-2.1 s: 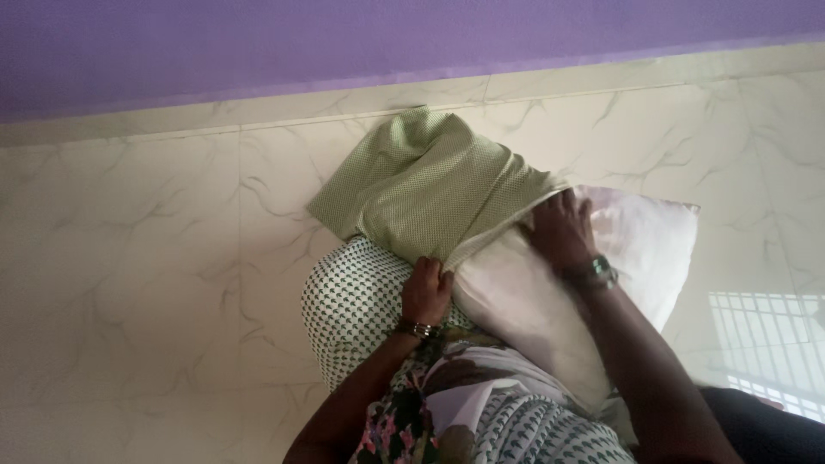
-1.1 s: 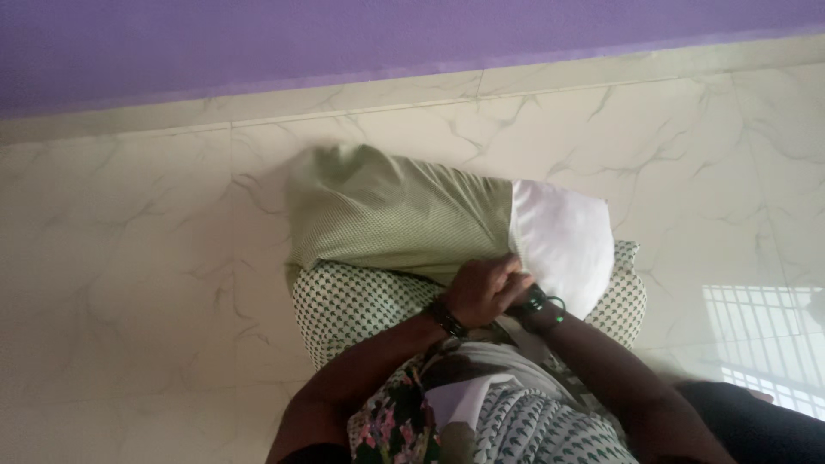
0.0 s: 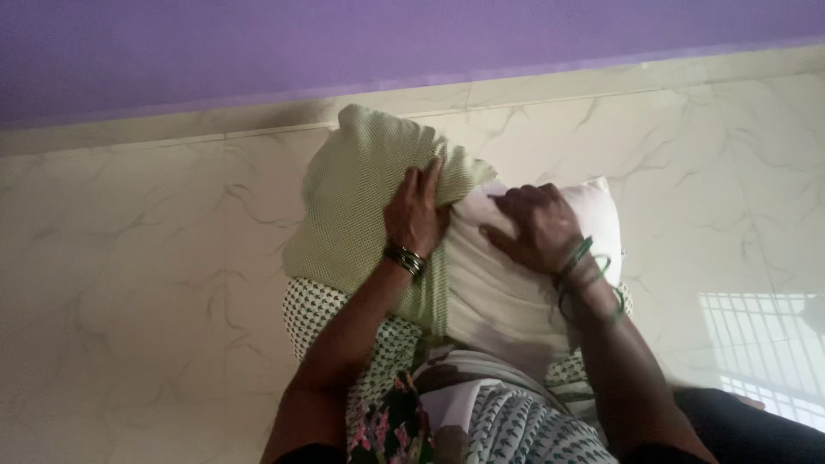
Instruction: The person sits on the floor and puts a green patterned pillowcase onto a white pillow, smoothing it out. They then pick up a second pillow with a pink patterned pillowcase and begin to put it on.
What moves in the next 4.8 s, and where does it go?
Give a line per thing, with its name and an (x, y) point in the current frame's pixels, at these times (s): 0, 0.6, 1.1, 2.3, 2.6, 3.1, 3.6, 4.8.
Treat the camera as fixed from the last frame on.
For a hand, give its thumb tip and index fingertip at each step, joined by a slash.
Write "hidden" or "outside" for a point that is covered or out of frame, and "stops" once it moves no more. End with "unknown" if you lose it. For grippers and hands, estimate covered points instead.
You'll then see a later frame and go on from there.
green patterned pillowcase: (369, 213) (391, 204) (378, 200) (374, 179) (368, 191) (355, 226) (355, 230) (353, 171)
white pillow: (490, 258) (509, 299) (495, 266) (505, 226) (489, 218) (486, 234) (486, 262) (453, 238)
left hand: (450, 200)/(430, 155) (538, 235)/(546, 214) (461, 250)/(450, 224) (478, 228)/(470, 217) (444, 257)/(435, 244) (472, 296)/(457, 298) (460, 332)/(438, 321) (427, 175)/(422, 164)
right hand: (482, 229)/(490, 203) (512, 230)/(517, 222) (508, 220)/(515, 200) (500, 267)/(515, 209) (507, 223)/(521, 207) (460, 259)/(453, 244) (515, 210)/(521, 199) (460, 285)/(445, 271)

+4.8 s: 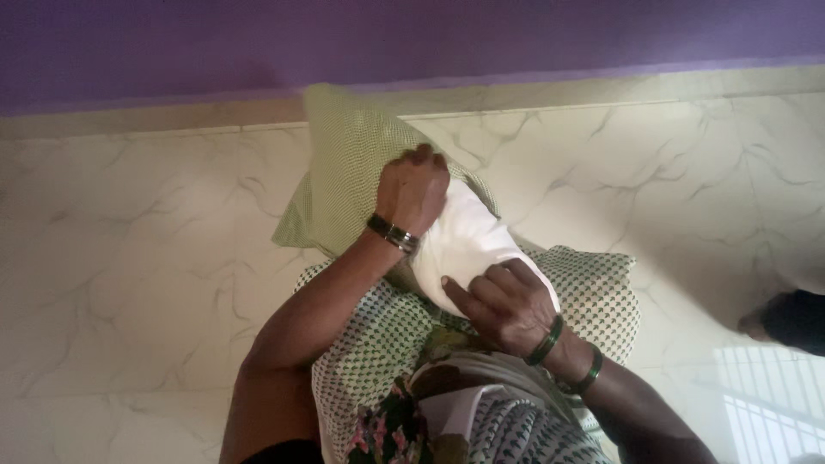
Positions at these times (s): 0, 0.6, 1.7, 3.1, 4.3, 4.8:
green patterned pillowcase: (361, 174) (419, 197) (432, 176) (389, 213) (421, 199) (404, 194)
white pillow: (458, 245) hidden (492, 266) (490, 303) (511, 268) (501, 273)
left hand: (434, 182)/(429, 171) (583, 322)/(585, 290) (434, 262)/(431, 251) (473, 309)/(474, 293) (480, 277)/(470, 281) (476, 174)/(490, 172)
right hand: (462, 293)/(448, 278) (496, 293)/(498, 273) (499, 325)/(495, 254) (491, 316)/(482, 298) (542, 160)/(538, 144) (484, 200)/(517, 168)

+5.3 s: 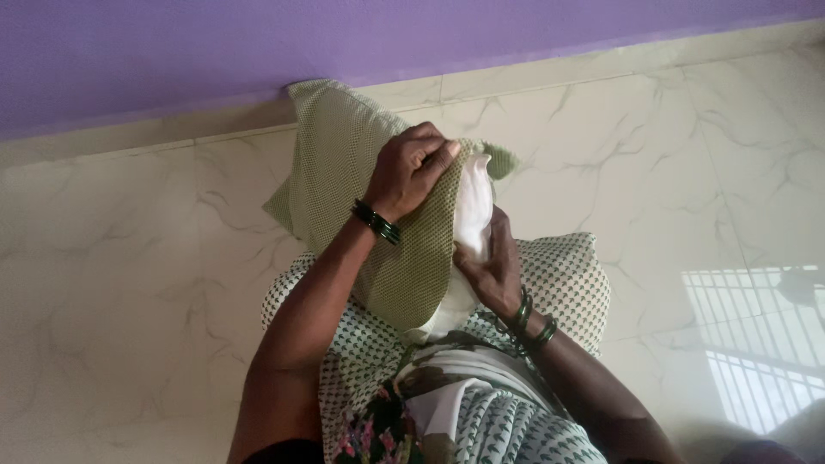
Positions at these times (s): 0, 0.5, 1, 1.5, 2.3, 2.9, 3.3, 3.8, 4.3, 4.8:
green patterned pillowcase: (361, 187) (402, 203) (413, 180) (406, 175) (395, 190) (427, 199) stops
white pillow: (470, 219) (503, 200) (523, 188) (517, 192) hidden hidden hidden hidden hidden hidden
left hand: (459, 151)/(451, 158) (600, 290)/(599, 287) (523, 282)/(506, 234) (491, 253)/(465, 228) (495, 275)/(491, 265) (526, 289)/(522, 285) (405, 209)/(377, 185) (409, 198)/(387, 171) (414, 179)/(393, 150) (387, 145)/(348, 122)
right hand: (449, 251)/(479, 202) (466, 255)/(475, 216) (514, 207)/(525, 182) (486, 204)/(494, 183) (455, 297)/(440, 260) (515, 244)/(507, 216) (546, 216)/(537, 204) (585, 177)/(573, 166) (430, 186)/(446, 151) (469, 152)/(493, 124)

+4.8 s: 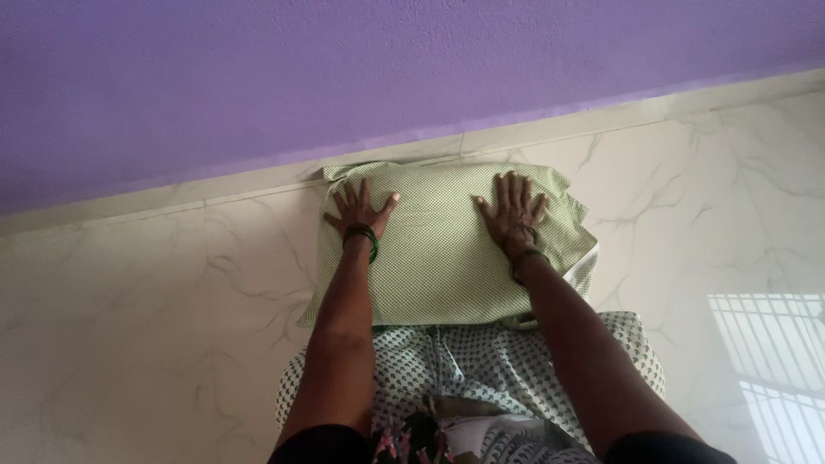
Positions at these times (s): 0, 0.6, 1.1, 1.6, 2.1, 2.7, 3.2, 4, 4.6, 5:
green patterned pillowcase: (445, 242) (440, 256) (438, 207) (439, 216) (436, 213) (443, 219) (447, 213) (441, 217) (454, 223) (459, 217)
left hand: (399, 197)/(363, 177) (367, 219)/(318, 229) (277, 212)/(278, 205) (330, 208)/(334, 211) (414, 246)/(387, 222) (410, 249)/(382, 226) (345, 250)/(333, 249) (325, 238)/(328, 257) (312, 211)/(312, 207) (341, 250)/(339, 269)
right hand: (477, 201)/(498, 174) (495, 215)/(539, 199) (612, 167)/(581, 171) (544, 198)/(539, 191) (489, 170)/(500, 143) (541, 162)/(555, 174) (564, 224)/(565, 243) (559, 208)/(553, 222) (605, 159)/(596, 163) (565, 234)/(578, 235)

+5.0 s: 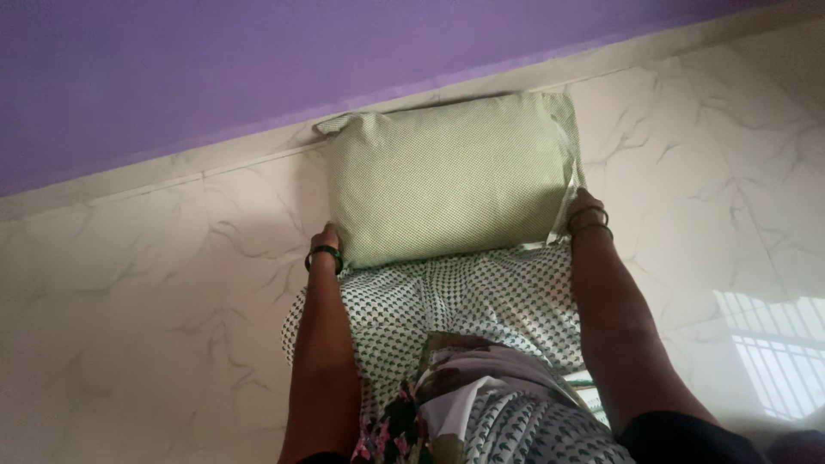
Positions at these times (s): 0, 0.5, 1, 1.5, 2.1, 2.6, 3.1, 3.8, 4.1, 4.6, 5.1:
green patterned pillowcase: (451, 178) (448, 175) (449, 171) (447, 178) (443, 185) (445, 200) (452, 204) (457, 211) (451, 214) (442, 205) (442, 181)
left hand: (330, 217)/(330, 237) (330, 211)/(336, 241) (307, 203)/(317, 217) (336, 209)/(334, 237) (318, 209)/(321, 244) (317, 227)/(315, 238) (421, 189)/(407, 162) (411, 175)/(371, 154) (392, 183)/(347, 168) (344, 216)/(311, 236) (333, 213)/(300, 208)
right hand: (563, 191)/(576, 192) (544, 222)/(560, 219) (589, 191)/(596, 189) (540, 196)/(554, 188) (560, 172)/(580, 197) (547, 198)/(568, 200) (423, 201)/(426, 172) (505, 167)/(544, 143) (519, 185)/(566, 178) (519, 193)/(564, 198) (530, 206)/(570, 180)

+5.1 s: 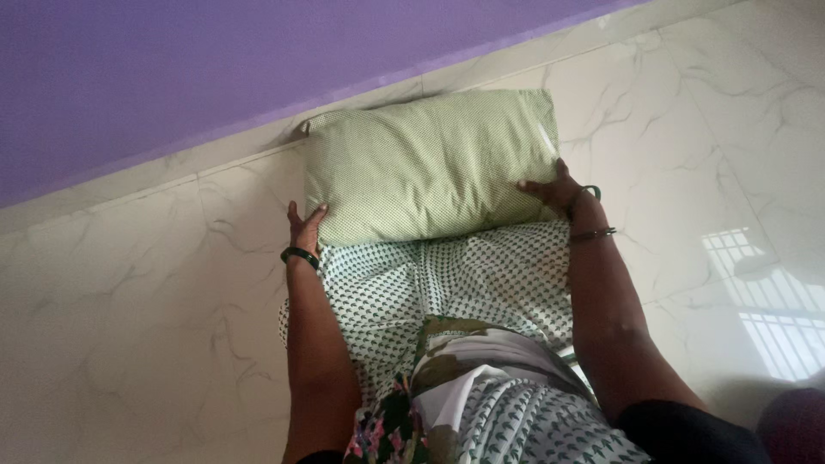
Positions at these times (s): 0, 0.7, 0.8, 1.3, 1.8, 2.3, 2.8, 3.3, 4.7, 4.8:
green patterned pillowcase: (432, 168) (443, 180) (438, 181) (434, 161) (435, 159) (432, 164) (427, 166) (430, 171) (428, 184) (427, 183)
left hand: (325, 206)/(292, 203) (259, 177)/(271, 175) (261, 173)/(276, 172) (321, 208)/(322, 230) (318, 202)/(328, 232) (288, 204)/(307, 228) (344, 195)/(310, 184) (396, 221)/(349, 192) (394, 180)/(362, 155) (379, 179)/(342, 159)
right hand: (521, 187)/(560, 159) (629, 82)/(622, 61) (610, 67)/(602, 54) (558, 162)/(607, 172) (550, 159)/(567, 180) (580, 147)/(582, 170) (517, 149)/(540, 133) (426, 187)/(440, 148) (448, 144)/(471, 113) (467, 142)/(494, 115)

